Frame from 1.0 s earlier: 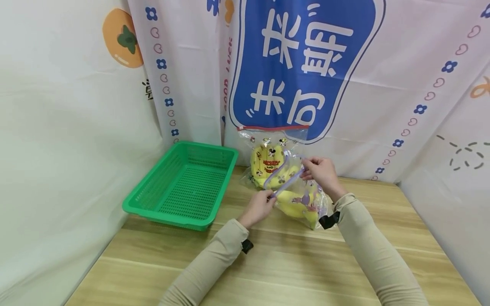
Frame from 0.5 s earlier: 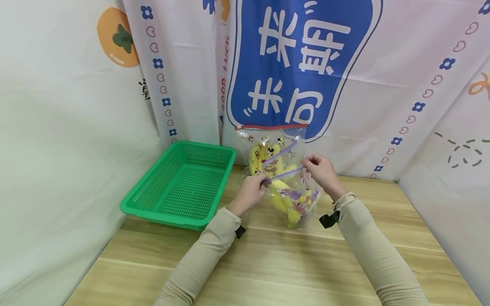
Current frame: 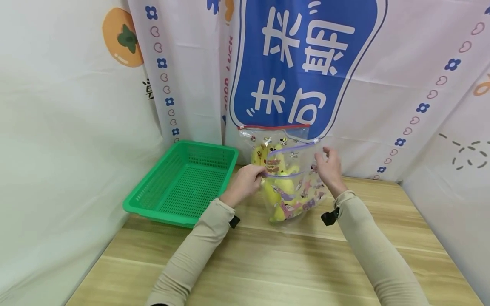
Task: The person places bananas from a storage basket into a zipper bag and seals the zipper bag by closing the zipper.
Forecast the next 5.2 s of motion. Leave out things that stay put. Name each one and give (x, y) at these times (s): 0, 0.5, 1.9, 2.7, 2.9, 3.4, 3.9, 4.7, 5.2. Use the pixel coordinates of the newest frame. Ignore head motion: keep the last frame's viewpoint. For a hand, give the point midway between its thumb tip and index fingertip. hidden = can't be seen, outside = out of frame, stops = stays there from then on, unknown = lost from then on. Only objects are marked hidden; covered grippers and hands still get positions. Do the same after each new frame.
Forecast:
purple-zip cartoon bag of bananas: (294, 185) (289, 187) (282, 197) stops
left hand: (258, 175) (249, 166) (270, 159) (309, 157) (311, 158) (311, 157) (310, 159) (309, 159) (304, 159)
right hand: (312, 150) (313, 162) (310, 164) (311, 163) stops

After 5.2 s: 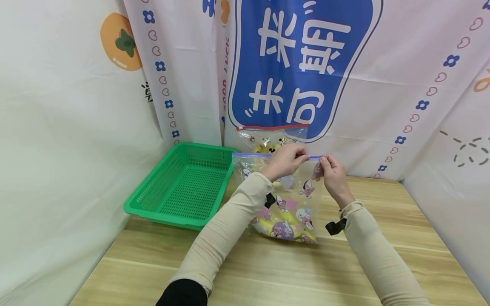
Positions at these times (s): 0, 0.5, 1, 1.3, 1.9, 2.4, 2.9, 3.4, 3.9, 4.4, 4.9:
purple-zip cartoon bag of bananas: (283, 198) (282, 198) (282, 198) (281, 199) (282, 198) (283, 199) (286, 199) (288, 196) (308, 187) (324, 186) (339, 186)
left hand: (302, 159) (291, 160) (279, 160) (273, 160) (260, 159) (249, 159) (242, 158) (238, 157) (259, 155) (275, 154) (294, 153)
right hand: (312, 162) (313, 163) (315, 164) (314, 164) (316, 164) (318, 164) (320, 164) (325, 162) (347, 155) (362, 156) (380, 155)

